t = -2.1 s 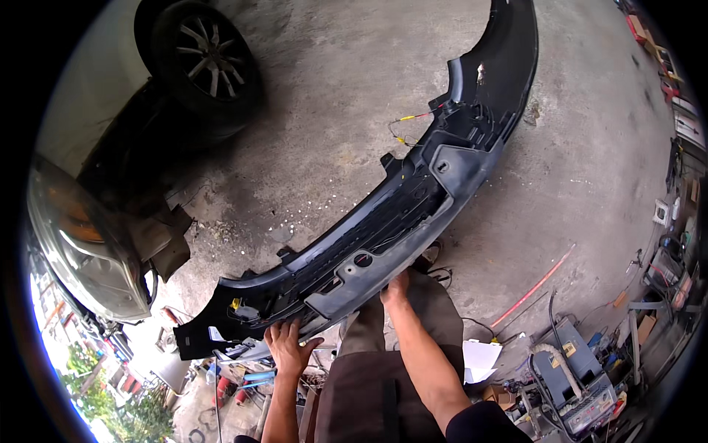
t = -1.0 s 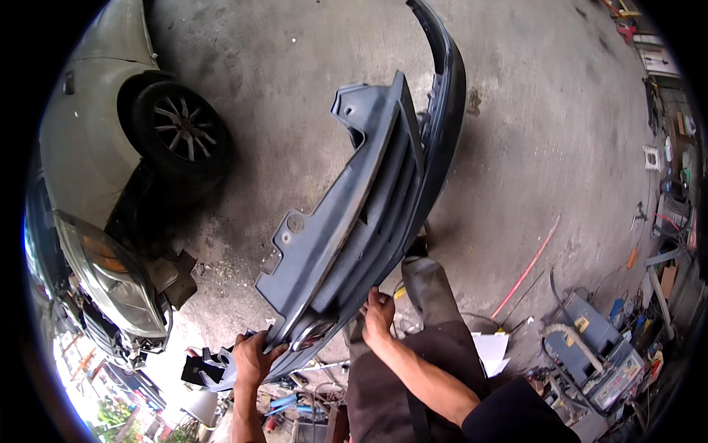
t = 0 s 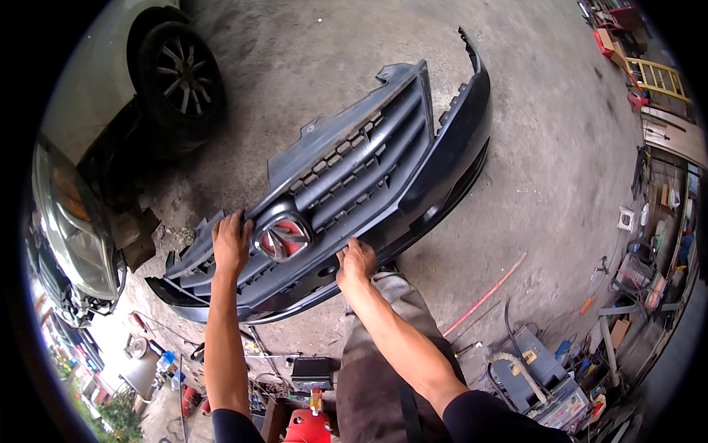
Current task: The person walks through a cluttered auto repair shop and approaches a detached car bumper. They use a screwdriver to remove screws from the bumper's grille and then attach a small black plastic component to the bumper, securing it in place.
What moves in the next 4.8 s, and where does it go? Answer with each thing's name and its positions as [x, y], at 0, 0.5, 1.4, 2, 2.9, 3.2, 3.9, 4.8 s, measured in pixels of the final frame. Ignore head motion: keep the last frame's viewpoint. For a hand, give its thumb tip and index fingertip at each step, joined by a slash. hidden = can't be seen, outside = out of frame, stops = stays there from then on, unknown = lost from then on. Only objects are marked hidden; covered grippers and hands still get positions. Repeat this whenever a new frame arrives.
black car front bumper with grille: [343, 221] [322, 192] [332, 185] [374, 158] [520, 156] stops
left hand: [250, 224]/[241, 212] [233, 165]/[225, 162] [316, 258]/[310, 256] [426, 276]/[418, 271] [513, 272]/[510, 267] [548, 268]/[542, 269] [581, 392]/[580, 389] [585, 400]/[580, 402]
right hand: [350, 233]/[350, 238] [318, 206]/[324, 201] [442, 369]/[439, 372] [460, 388]/[457, 385] [565, 381]/[560, 378] [577, 408]/[572, 406] [575, 412]/[572, 415] [582, 410]/[581, 409]

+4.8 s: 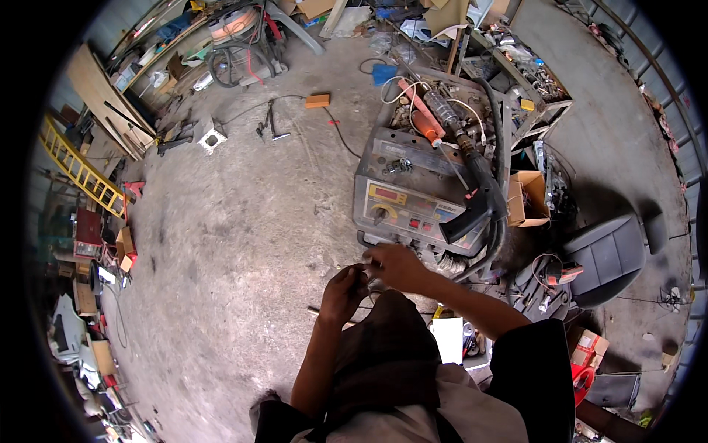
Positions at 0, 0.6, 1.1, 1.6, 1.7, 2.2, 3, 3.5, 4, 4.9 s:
black car front bumper with grille: [263, 408] [263, 408] [263, 408] [263, 408] [263, 408] [263, 408] [263, 408] [263, 408] [263, 408] outside
orange-handled screwdriver: [436, 142] [436, 142] [436, 142] [436, 125] [427, 126] [211, 441] outside outside outside outside
left hand: [349, 268]/[363, 267] [342, 275]/[351, 270] [358, 257]/[372, 253] [307, 321]/[318, 320] [300, 349]/[309, 344] [277, 424]/[281, 420] outside outside outside outside
right hand: [370, 263]/[372, 256] [409, 170]/[417, 165] [372, 256]/[375, 246] [448, 137]/[451, 128] [431, 135]/[435, 128] [217, 432]/[213, 428] outside outside outside outside

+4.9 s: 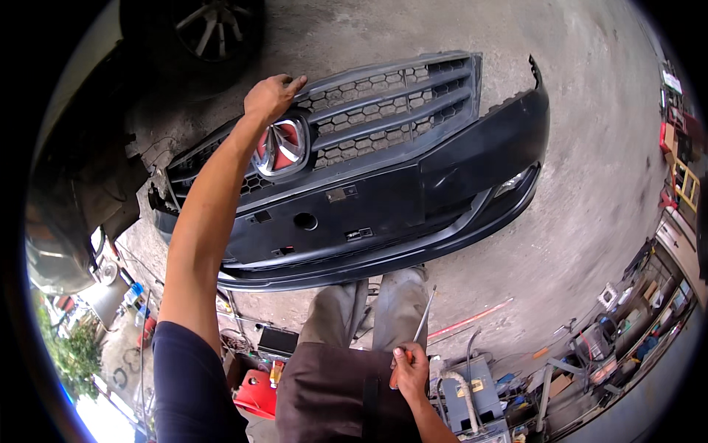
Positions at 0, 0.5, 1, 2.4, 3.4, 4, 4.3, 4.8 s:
black car front bumper with grille: [348, 188] [343, 185] [349, 184] [384, 129] [512, 78] stops
orange-handled screwdriver: [413, 343] [392, 344] [415, 346] [512, 116] [518, 140] [523, 189] [579, 248] [545, 212]
small dark screw: hidden hidden hidden hidden hidden [524, 74] [537, 89] [530, 59]
left hand: [307, 75]/[289, 83] [318, 70]/[309, 95] [306, 76]/[293, 87] [271, 101]/[255, 129] [482, 176]/[462, 214] [508, 45]/[537, 81] [524, 59]/[545, 99] [522, 19]/[539, 85]
right hand: [397, 349]/[399, 350] [380, 348]/[381, 349] [402, 349]/[401, 351] [458, 144]/[463, 147] [470, 218]/[482, 175] [492, 300]/[491, 223] [567, 311]/[526, 241] [535, 319]/[506, 255]

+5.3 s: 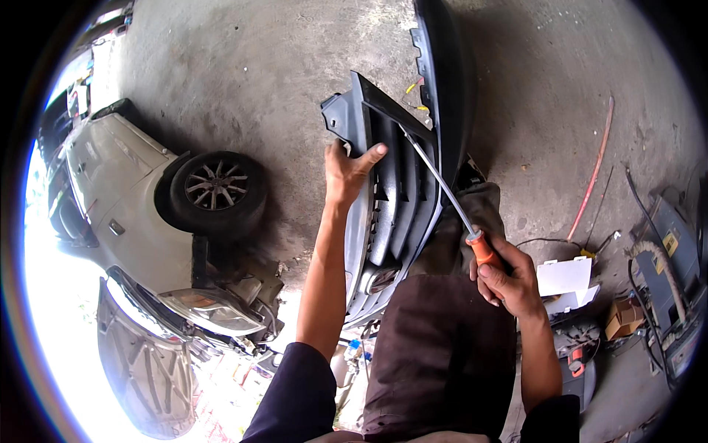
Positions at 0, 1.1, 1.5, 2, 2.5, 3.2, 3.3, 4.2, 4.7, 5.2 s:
orange-handled screwdriver: [462, 216] [452, 215] [449, 221] [447, 220] [446, 220] [429, 233] [429, 234] [432, 237] [434, 235] [437, 220]
small dark screw: [403, 130] [392, 130] [392, 138] [389, 139] [388, 140] [381, 160] [381, 160] [387, 177] stops
left hand: [388, 142]/[354, 136] [385, 139]/[364, 159] [362, 142]/[365, 141] [360, 139]/[359, 144] [362, 140]/[356, 147] [340, 140]/[345, 151] [336, 142]/[345, 152] [336, 143]/[345, 157] [336, 146]/[346, 160] [337, 146]/[343, 163]
right hand: [484, 267]/[473, 234] [466, 264]/[463, 231] [466, 267]/[459, 239] [463, 267]/[457, 238] [463, 267]/[457, 238] [448, 275]/[448, 244] [446, 275]/[447, 244] [448, 273]/[449, 239] [450, 275]/[453, 238] [470, 263]/[461, 222]

